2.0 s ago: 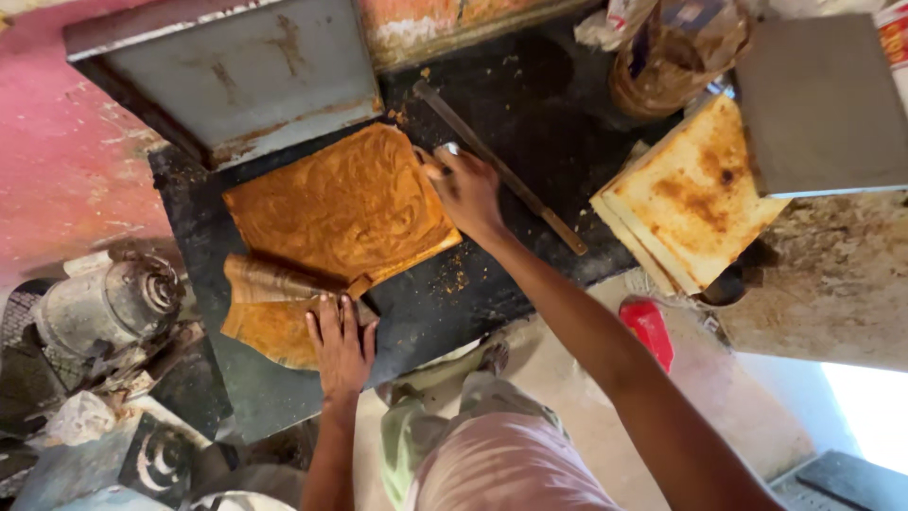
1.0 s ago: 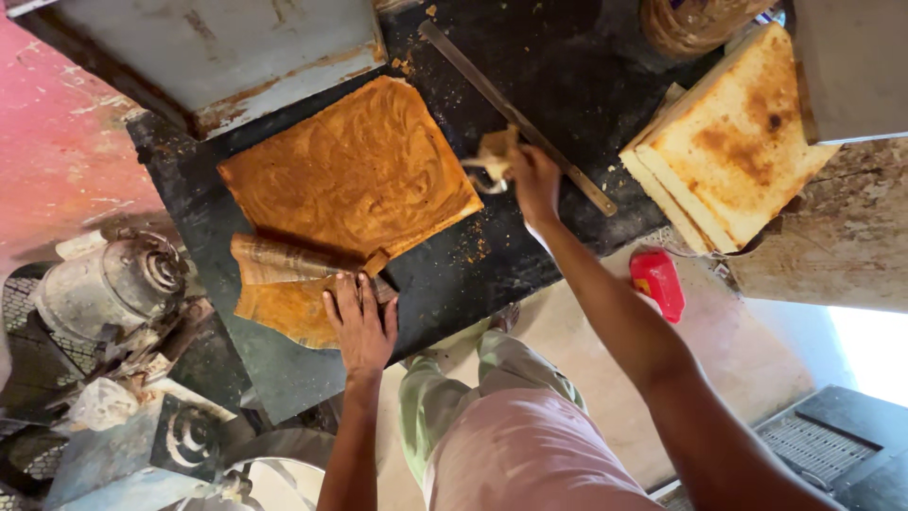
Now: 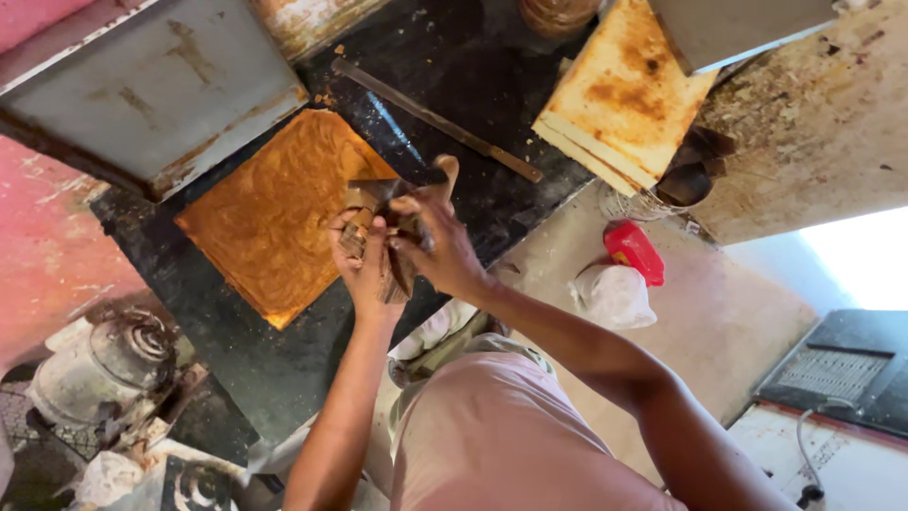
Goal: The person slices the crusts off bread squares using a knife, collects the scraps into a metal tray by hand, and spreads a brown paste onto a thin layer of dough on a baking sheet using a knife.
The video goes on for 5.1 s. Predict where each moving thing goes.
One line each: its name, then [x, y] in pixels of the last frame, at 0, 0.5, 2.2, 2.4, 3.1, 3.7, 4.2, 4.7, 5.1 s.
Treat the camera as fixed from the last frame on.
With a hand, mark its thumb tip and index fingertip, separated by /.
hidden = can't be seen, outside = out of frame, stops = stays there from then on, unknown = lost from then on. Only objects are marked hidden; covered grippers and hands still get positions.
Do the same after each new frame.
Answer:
brown baked bread slab: [288, 213] [288, 213] [288, 213] [288, 213] [284, 220] [245, 184] [304, 269] [304, 241] [304, 241]
brown baking paper sheet: [380, 238] [397, 248] [785, 93] [644, 165] stops
torn baking paper strip: [426, 192] [404, 216] hidden hidden hidden hidden hidden hidden hidden
left hand: [373, 221]/[357, 210] [364, 222]/[371, 214] [356, 263]/[330, 245] [344, 256]/[312, 231] [191, 235]/[162, 236] [185, 245]/[125, 224] [218, 322]/[217, 300] [315, 275]/[285, 245] [318, 266]/[295, 236]
right hand: [397, 242]/[397, 205] [398, 236]/[386, 203] [732, 172]/[766, 168] [698, 154]/[706, 148] [325, 144]/[337, 132] [334, 163]/[332, 114] [371, 214]/[375, 201] [392, 231]/[393, 200] [495, 191]/[495, 163]

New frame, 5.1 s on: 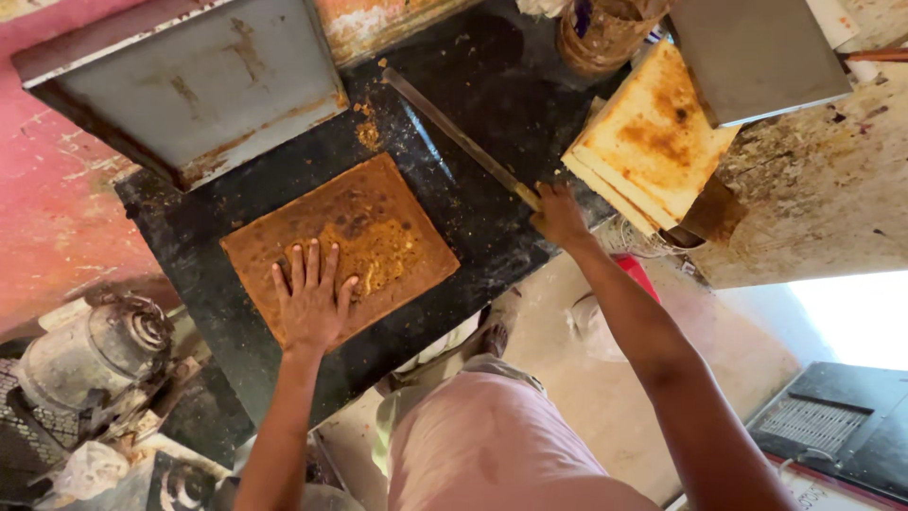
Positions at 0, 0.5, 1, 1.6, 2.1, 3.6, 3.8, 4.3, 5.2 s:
brown baked bread slab: [340, 250] [340, 250] [340, 250] [340, 250] [340, 250] [340, 250] [342, 272] [346, 274] [339, 275]
long knife with wooden handle: [470, 145] [471, 206] [439, 246] [435, 240] [424, 225] [475, 191] [475, 193] [475, 193] [428, 252]
left hand: [355, 281]/[334, 246] [392, 242]/[373, 208] [409, 206]/[392, 177] [407, 206]/[389, 176] [404, 206]/[385, 176] [363, 202]/[339, 174] [292, 223]/[272, 221] [321, 336]/[280, 318] [366, 265]/[343, 233]
right hand: [535, 218]/[538, 190] [496, 311]/[509, 277] [483, 333]/[480, 306] [488, 336]/[482, 311] [482, 325]/[474, 301] [502, 290]/[514, 260] [430, 315]/[440, 298] [401, 249]/[410, 217] [482, 360]/[481, 343]

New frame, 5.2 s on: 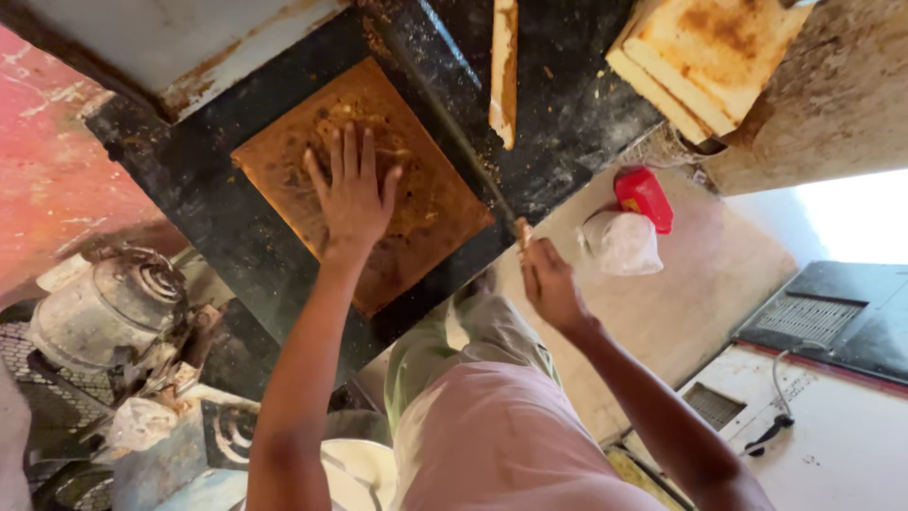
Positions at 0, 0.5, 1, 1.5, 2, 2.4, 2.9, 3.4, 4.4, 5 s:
long knife with wooden handle: [465, 146] [437, 153] [438, 146] [427, 131] [435, 137] [438, 141] [450, 163] [489, 136] [517, 118] [492, 139]
bread crust strip: hidden hidden hidden hidden hidden [438, 125] [438, 125] [478, 90] [535, 50] [535, 50]
left hand: [395, 167]/[365, 131] [378, 91]/[358, 59] [371, 88]/[354, 61] [372, 85]/[356, 61] [371, 81]/[357, 58] [371, 81]/[357, 56] [370, 79]/[354, 53] [356, 77]/[339, 59] [362, 285]/[306, 256] [414, 198]/[385, 159]
right hand: [525, 259]/[524, 242] [501, 266]/[495, 241] [500, 261]/[488, 220] [498, 252]/[486, 209] [512, 256]/[498, 226] [510, 254]/[499, 227] [513, 261]/[505, 239] [549, 235]/[552, 212] [508, 160]/[516, 137] [546, 243]/[549, 207]

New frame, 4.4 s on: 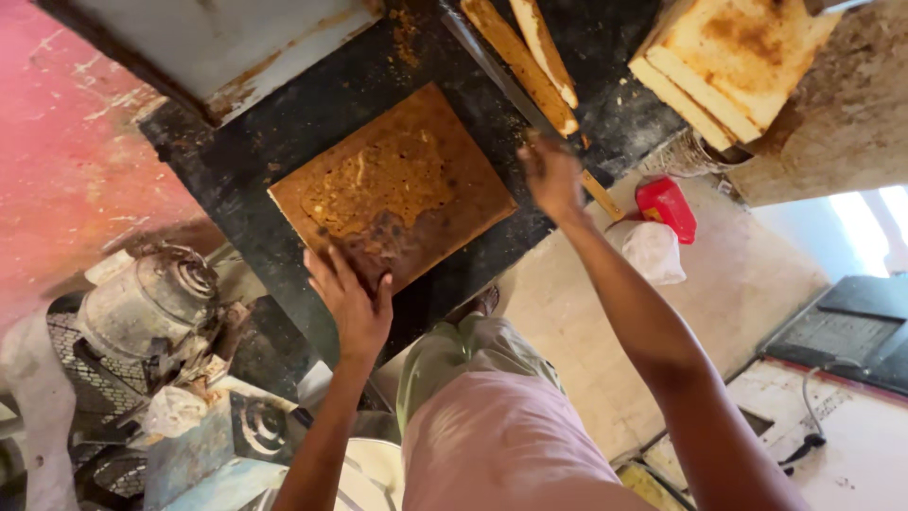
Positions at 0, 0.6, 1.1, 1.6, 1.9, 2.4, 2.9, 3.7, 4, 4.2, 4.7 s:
long knife with wooden handle: [532, 114] [508, 134] [479, 146] [482, 162] [464, 134] [466, 136] [488, 167] [535, 104] [541, 111] stops
left hand: [386, 273]/[334, 246] [435, 191]/[407, 155] [435, 110]/[414, 79] [435, 107]/[413, 76] [435, 105]/[414, 78] [434, 104]/[414, 76] [434, 104]/[414, 75] [377, 103]/[352, 90] [324, 159]/[311, 164] [345, 251]/[320, 245] [402, 233]/[366, 201]
right hand: [523, 154]/[531, 132] [562, 233]/[565, 198] [542, 253]/[532, 211] [552, 267]/[540, 244] [533, 239]/[519, 211] [531, 238]/[522, 213] [541, 250]/[534, 227] [547, 223]/[567, 183] [470, 212]/[479, 202] [458, 149]/[457, 132] [553, 171]/[571, 139]

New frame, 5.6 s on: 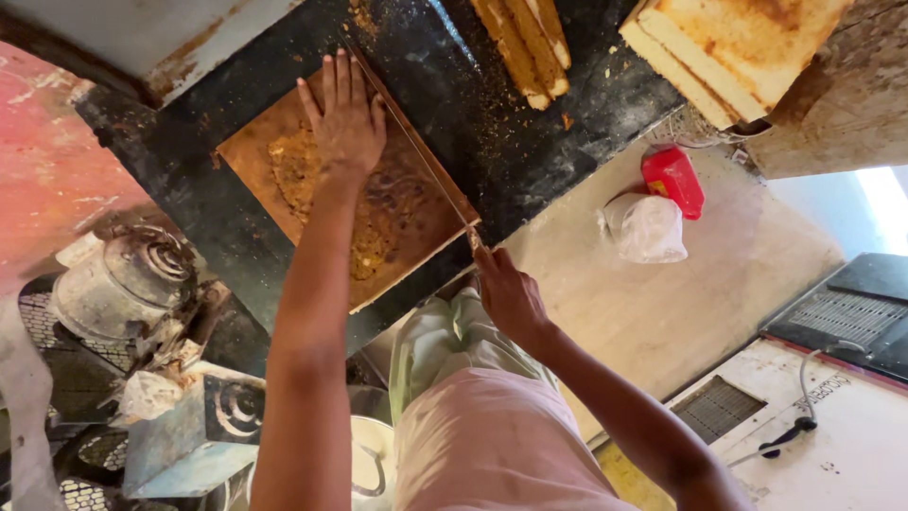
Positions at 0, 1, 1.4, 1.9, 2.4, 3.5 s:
brown baked bread slab: [348, 182] [348, 182] [348, 182] [348, 182] [348, 182] [351, 200]
long knife with wooden handle: [421, 156] [422, 165] [431, 176] [421, 157] [407, 134] [514, 96]
left hand: [377, 98]/[350, 58] [367, 95]/[341, 57] [366, 94]/[339, 56] [364, 95]/[337, 56] [362, 93]/[337, 54] [264, 136]/[255, 133]
right hand: [483, 275]/[478, 248] [499, 281]/[486, 250] [506, 289]/[493, 255] [494, 268]/[483, 243] [483, 256]/[476, 228] [454, 257]/[452, 242]

